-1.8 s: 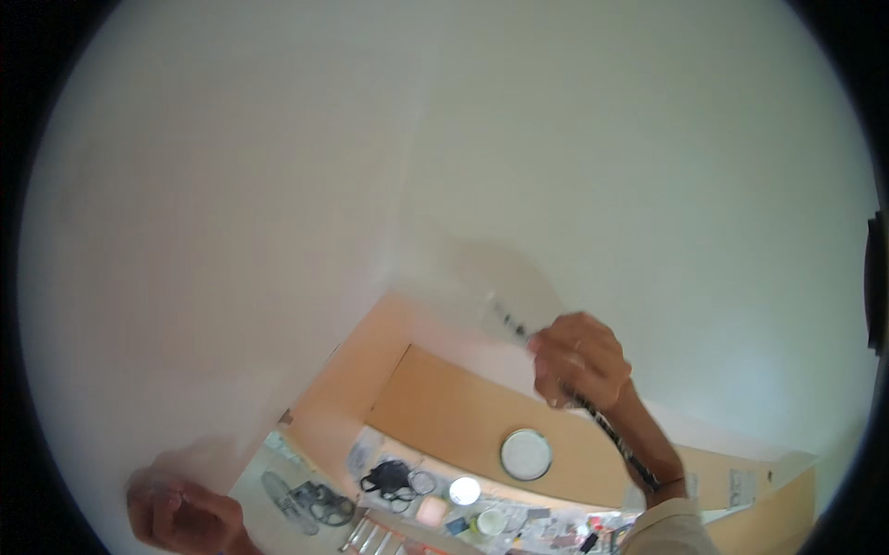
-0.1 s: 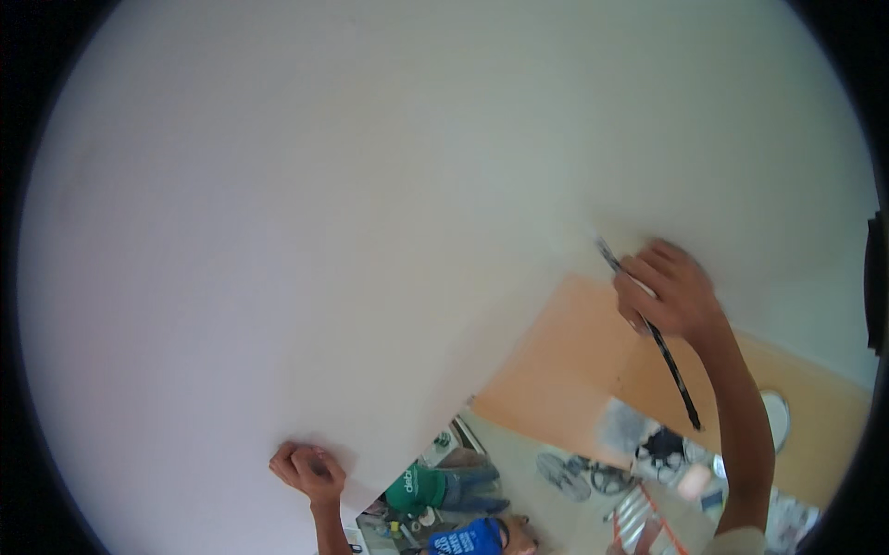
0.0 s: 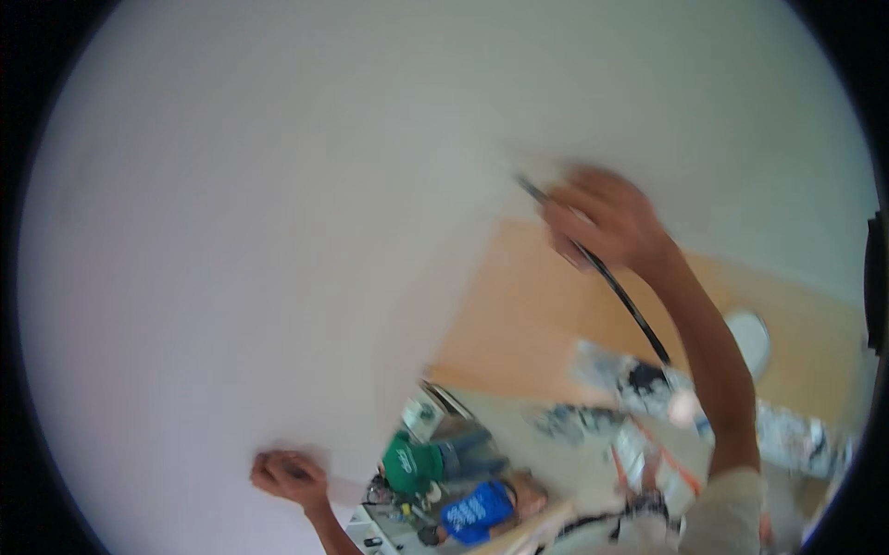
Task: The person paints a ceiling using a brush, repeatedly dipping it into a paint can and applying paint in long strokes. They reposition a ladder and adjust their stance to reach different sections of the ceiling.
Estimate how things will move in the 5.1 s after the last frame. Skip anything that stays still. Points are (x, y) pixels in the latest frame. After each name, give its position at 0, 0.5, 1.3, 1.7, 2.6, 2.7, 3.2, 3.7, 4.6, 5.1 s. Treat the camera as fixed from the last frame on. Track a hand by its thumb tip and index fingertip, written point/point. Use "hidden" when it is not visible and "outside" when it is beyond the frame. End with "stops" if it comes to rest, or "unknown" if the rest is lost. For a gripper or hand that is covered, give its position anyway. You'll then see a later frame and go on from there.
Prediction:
long black-handled paintbrush: (589, 255) (658, 439) (764, 397) (775, 397) (298, 91) (281, 83) (267, 50) (261, 48) (266, 82) (267, 87)
left hand: (284, 454)/(280, 454) (276, 438)/(268, 442) (268, 435)/(258, 437) (267, 427)/(256, 431) (271, 428)/(259, 425) (268, 434)/(255, 431) (260, 454)/(247, 451) (254, 456)/(244, 454) (271, 452)/(261, 451) (275, 452)/(265, 452)
right hand: (565, 226)/(556, 214) (646, 412)/(651, 400) (751, 377)/(754, 375) (770, 378)/(764, 381) (247, 63)/(244, 57) (234, 57)/(232, 51) (224, 15)/(220, 20) (210, 19)/(205, 28) (230, 41)/(226, 44) (226, 44)/(226, 45)

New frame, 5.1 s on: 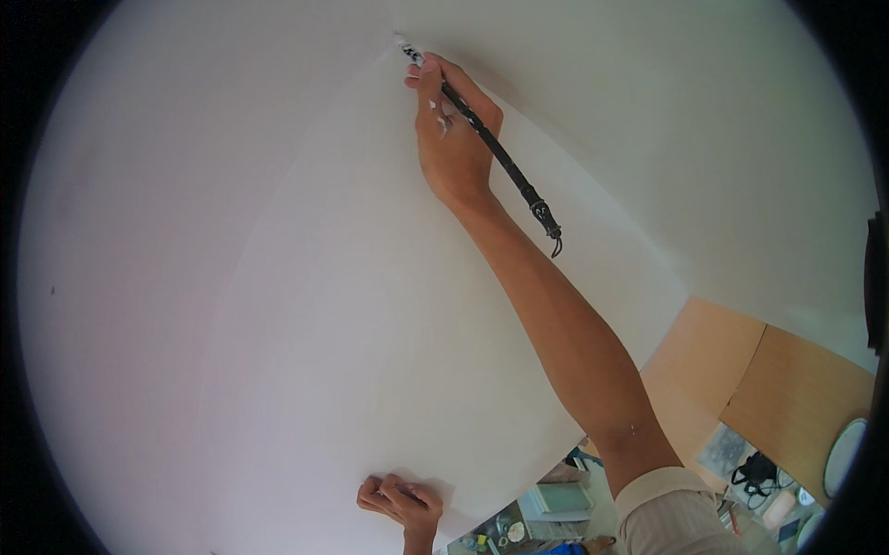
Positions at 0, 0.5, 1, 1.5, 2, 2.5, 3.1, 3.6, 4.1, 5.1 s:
long black-handled paintbrush: (483, 132) (479, 150) (430, 149) (424, 160) (427, 163) (424, 154) (432, 159) (430, 158) (431, 150) (468, 173)
right hand: (421, 68)/(417, 66) (437, 86)/(432, 79) (420, 79)/(422, 69) (411, 92)/(415, 80) (409, 91)/(414, 77) (412, 83)/(410, 74) (412, 90)/(412, 79) (410, 85)/(410, 75) (415, 80)/(407, 79) (405, 116)/(396, 112)

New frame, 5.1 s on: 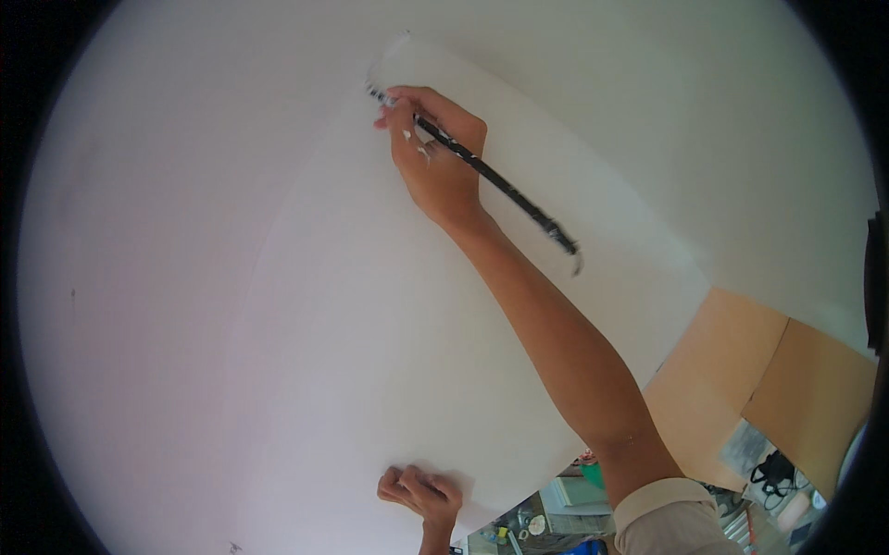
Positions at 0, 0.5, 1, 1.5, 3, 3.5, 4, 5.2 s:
long black-handled paintbrush: (464, 154) (472, 215) (488, 330) (458, 335) hidden hidden hidden (479, 293)
left hand: (430, 481)/(419, 475) (450, 474)/(439, 467) (467, 462)/(457, 458) outside outside outside outside (399, 382)/(398, 376)
right hand: (397, 103)/(391, 100) (405, 183)/(395, 173) (461, 298)/(455, 290) (433, 304)/(421, 309) unknown

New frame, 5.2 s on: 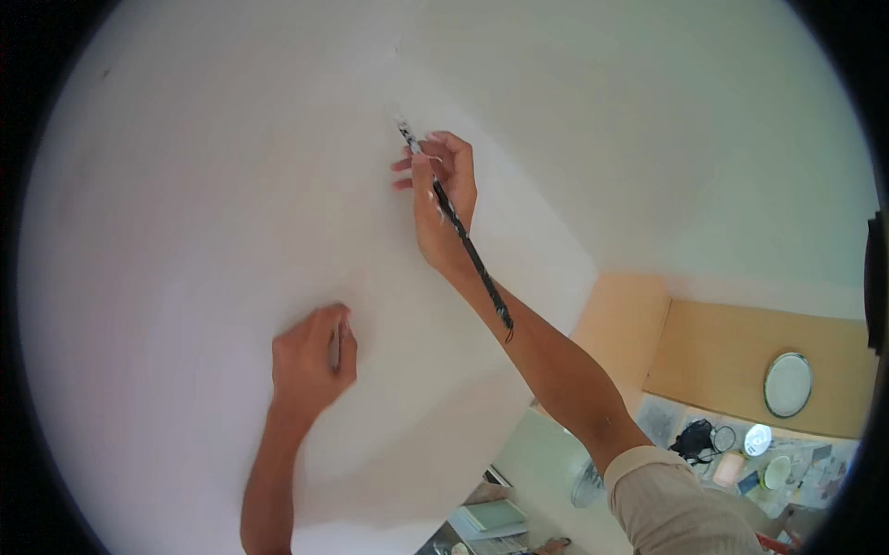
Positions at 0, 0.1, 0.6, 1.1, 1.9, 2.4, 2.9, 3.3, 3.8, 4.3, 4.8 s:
long black-handled paintbrush: (450, 212) (464, 210) (480, 150) (384, 359) (390, 334) (399, 328) (403, 327) (405, 317) (397, 338) (399, 337) (411, 335)
left hand: (347, 324)/(350, 312) (346, 328)/(349, 316) (354, 341)/(359, 323) (410, 382)/(412, 364) (421, 383)/(436, 389) (423, 377)/(439, 381) (426, 375)/(441, 378) (430, 368)/(440, 366) (429, 382)/(438, 383) (432, 373)/(439, 374) (442, 355)/(446, 356)
right hand: (417, 167)/(422, 151) (426, 140)/(431, 126) (451, 103)/(441, 97) (365, 336)/(345, 307) (416, 96)/(419, 66) (422, 85)/(416, 64) (422, 88)/(428, 67) (422, 92)/(429, 70) (418, 93)/(434, 69) (382, 129)/(396, 102) (418, 121)/(440, 103)

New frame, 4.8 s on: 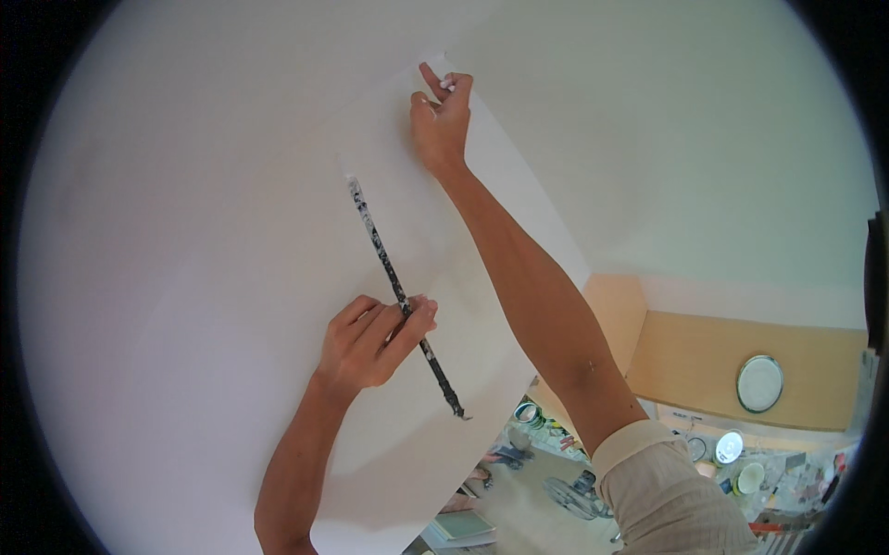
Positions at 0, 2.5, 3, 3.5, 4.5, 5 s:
long black-handled paintbrush: (394, 282) (779, 415) (779, 418) (789, 425) (782, 390) (822, 358)
right hand: (418, 97)/(440, 84) (766, 405)/(768, 402) (768, 412)/(768, 407) (776, 411)/(776, 411) (778, 380)/(777, 380) (816, 340)/(812, 325)

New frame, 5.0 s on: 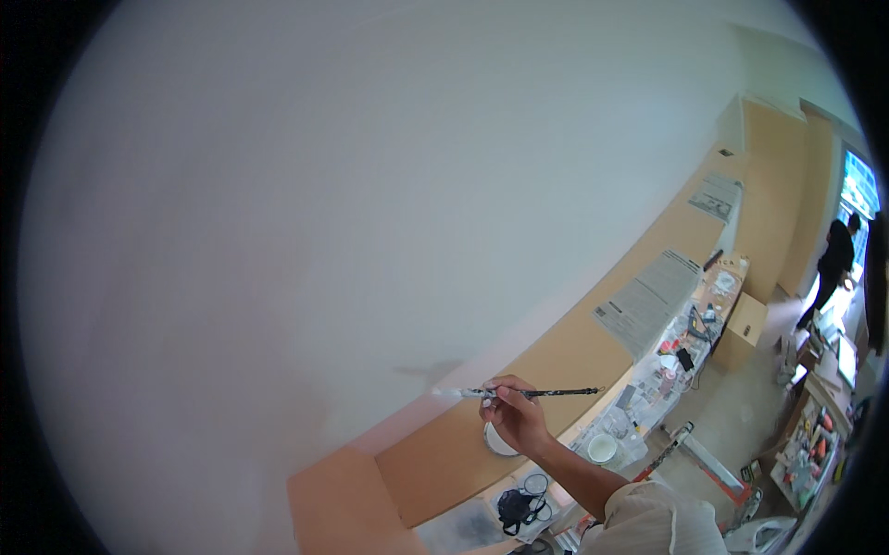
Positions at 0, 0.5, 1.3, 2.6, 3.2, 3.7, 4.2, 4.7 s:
long black-handled paintbrush: (520, 393) (527, 365) (233, 444) (154, 407) (163, 412) (155, 401) (158, 411) (154, 428)
right hand: (504, 388)/(491, 385) (523, 358)/(508, 351) (199, 432)/(183, 422) (108, 382)/(102, 374) (120, 381)/(114, 371) (115, 371)/(109, 361) (109, 384)/(104, 375) (103, 405)/(96, 394)

